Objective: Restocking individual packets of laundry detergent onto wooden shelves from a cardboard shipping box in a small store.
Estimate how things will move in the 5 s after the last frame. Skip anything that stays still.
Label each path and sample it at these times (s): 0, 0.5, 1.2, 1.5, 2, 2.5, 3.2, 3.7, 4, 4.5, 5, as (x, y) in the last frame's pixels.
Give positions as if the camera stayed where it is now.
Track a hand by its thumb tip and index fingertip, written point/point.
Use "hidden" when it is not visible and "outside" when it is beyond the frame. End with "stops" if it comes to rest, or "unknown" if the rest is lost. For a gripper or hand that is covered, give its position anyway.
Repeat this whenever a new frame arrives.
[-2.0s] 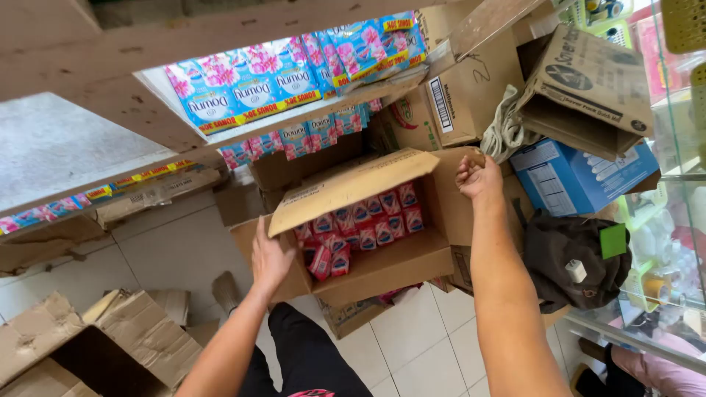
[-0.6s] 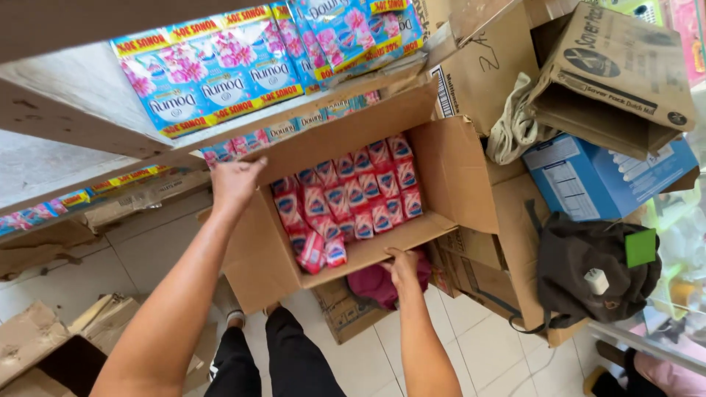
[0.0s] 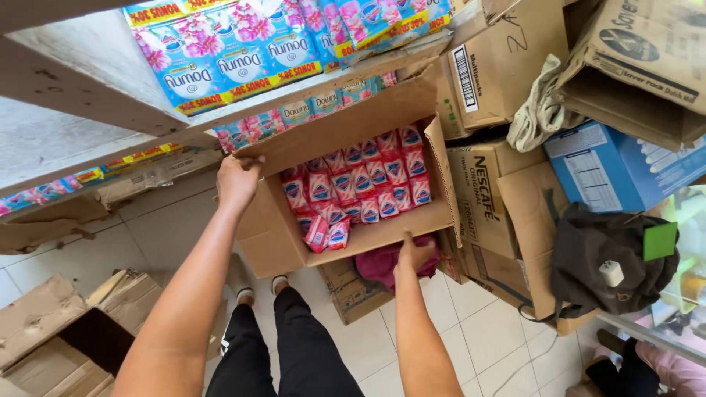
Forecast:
strip of pink Safeguard packets: (339, 234) (321, 217) (326, 252) outside outside outside outside outside outside outside outside
left hand: (263, 157)/(256, 162) (290, 273)/(287, 270) (231, 303)/(232, 295) (227, 378)/(244, 333) outside unknown
right hand: (400, 231)/(423, 243) (313, 219)/(329, 191) (329, 248)/(327, 236) outside/(288, 357) outside outside outside (198, 323)/(184, 332) (221, 307)/(198, 313) outside outside

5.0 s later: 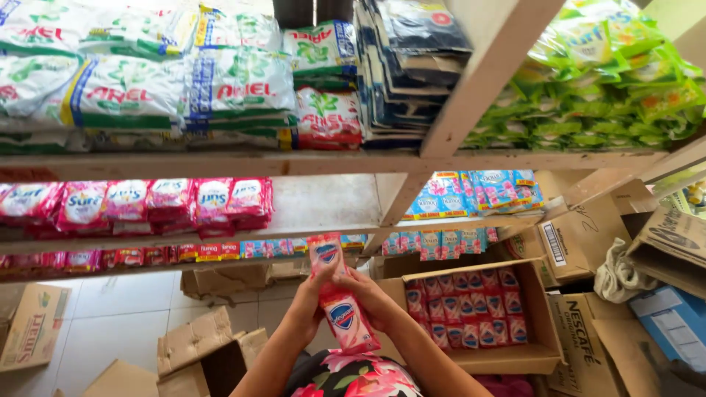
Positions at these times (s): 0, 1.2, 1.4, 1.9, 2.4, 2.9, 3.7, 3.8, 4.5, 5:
strip of pink Safeguard packets: (339, 296) (301, 220) (301, 218) (281, 231) (301, 221) (282, 207) stops
strip of pink Safeguard packets: hidden hidden hidden hidden hidden hidden (422, 333) (423, 333) (397, 293) (344, 293)
left hand: (334, 268)/(339, 266) (303, 206)/(299, 209) (298, 209)/(291, 200) (301, 242)/(294, 221) (315, 271)/(311, 255) (368, 349)/(363, 342) outside outside (367, 297)/(384, 300) (326, 260)/(335, 259)
right hand: (340, 274)/(329, 268) (294, 219)/(306, 203) (309, 212)/(308, 207) (280, 221)/(293, 211) (292, 243)/(301, 224) (369, 326)/(372, 327) (420, 325)/(428, 315) (422, 326)/(421, 321) (413, 314)/(409, 310) (354, 310)/(343, 285)

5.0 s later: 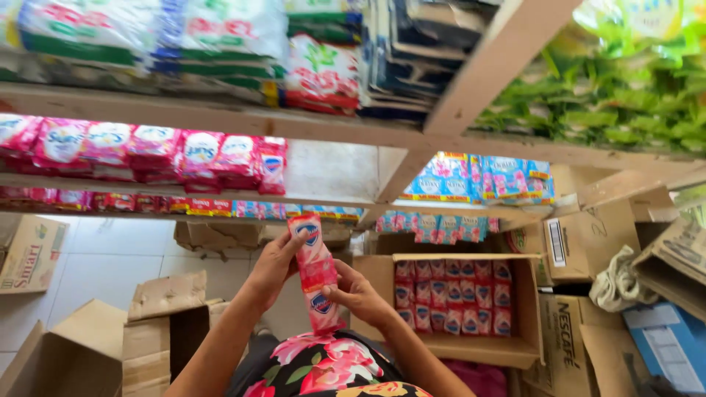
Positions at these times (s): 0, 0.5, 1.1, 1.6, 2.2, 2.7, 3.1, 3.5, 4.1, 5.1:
strip of pink Safeguard packets: (316, 271) (267, 240) (258, 165) (270, 185) (276, 157) stops
left hand: (303, 233)/(314, 232) (246, 236)/(263, 237) (261, 168)/(251, 168) (263, 202)/(263, 201) (248, 282)/(252, 285) (274, 295)/(276, 300) (336, 316)/(339, 322) (339, 361)/(338, 363) (395, 308)/(393, 309) (425, 291)/(415, 259)
right hand: (325, 289)/(319, 260) (276, 228)/(272, 216) (265, 156)/(268, 160) (273, 155)/(275, 146) (332, 241)/(338, 234) (359, 324)/(359, 324) (389, 294)/(387, 294) (404, 289)/(416, 284) (418, 300)/(418, 301) (372, 307)/(369, 292)

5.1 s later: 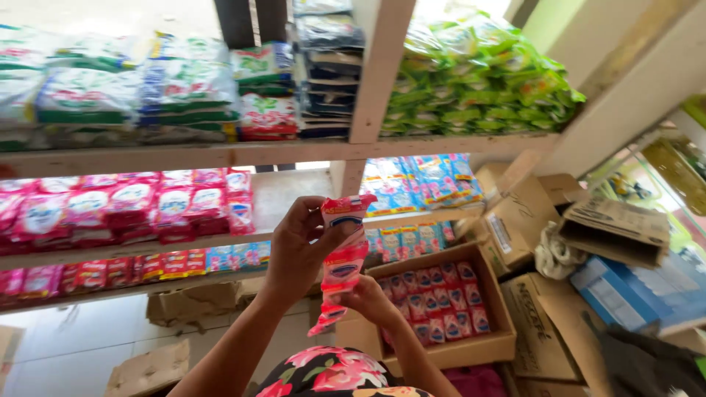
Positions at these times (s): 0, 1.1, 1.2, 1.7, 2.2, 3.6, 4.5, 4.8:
strip of pink Safeguard packets: (342, 259) (207, 318) (202, 322) (204, 313) (213, 297) (255, 303) (253, 297) (252, 297)
left hand: (345, 226)/(336, 210) (144, 312)/(155, 296) (147, 312)/(155, 296) (183, 305)/(188, 285) (181, 302)/(192, 279) (223, 282)/(237, 274) (233, 308)/(242, 293) (240, 313)/(225, 280)
right hand: (332, 300)/(328, 290) (250, 273)/(244, 281) (244, 270)/(236, 274) (227, 270)/(220, 261) (241, 252)/(230, 245) (281, 270)/(249, 284) (248, 330)/(248, 288) (242, 332)/(245, 292)

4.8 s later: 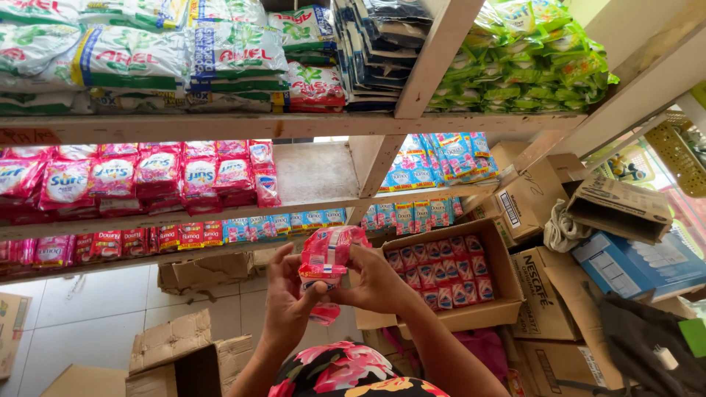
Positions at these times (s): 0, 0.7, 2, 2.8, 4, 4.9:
strip of pink Safeguard packets: (328, 265) (285, 269) (304, 199) (300, 203) (296, 179) (291, 169)
left hand: (318, 280)/(295, 248) (322, 295)/(278, 233) (302, 217)/(296, 213) (301, 206)/(289, 193) (279, 192)/(282, 171) (275, 353)/(276, 345)
right hand: (324, 297)/(321, 260) (363, 267)/(335, 189) (310, 188)/(307, 190) (304, 197)/(305, 190) (302, 198)/(295, 178) (366, 345)/(368, 340)

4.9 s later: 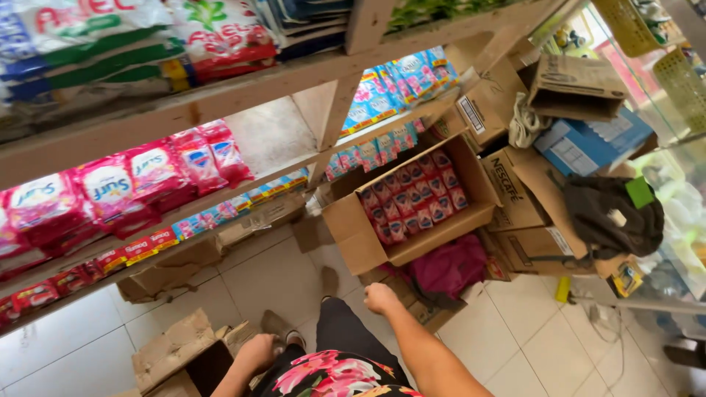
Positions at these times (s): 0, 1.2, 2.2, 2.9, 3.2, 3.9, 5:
strip of pink Safeguard packets: hidden (387, 236) (399, 214) (421, 197) (366, 218) (345, 269) (346, 276)
left hand: (280, 349)/(278, 340) (365, 248)/(359, 253) (366, 244)/(361, 244) (397, 210)/(380, 185) (322, 200)/(326, 185) (312, 235)/(324, 220) (403, 339)/(377, 302)
right hand: (364, 302)/(365, 296) (382, 233)/(386, 224) (402, 210)/(403, 216) (473, 184)/(465, 183) (406, 211)/(394, 207) (352, 284)/(334, 247) (325, 236)/(301, 256)

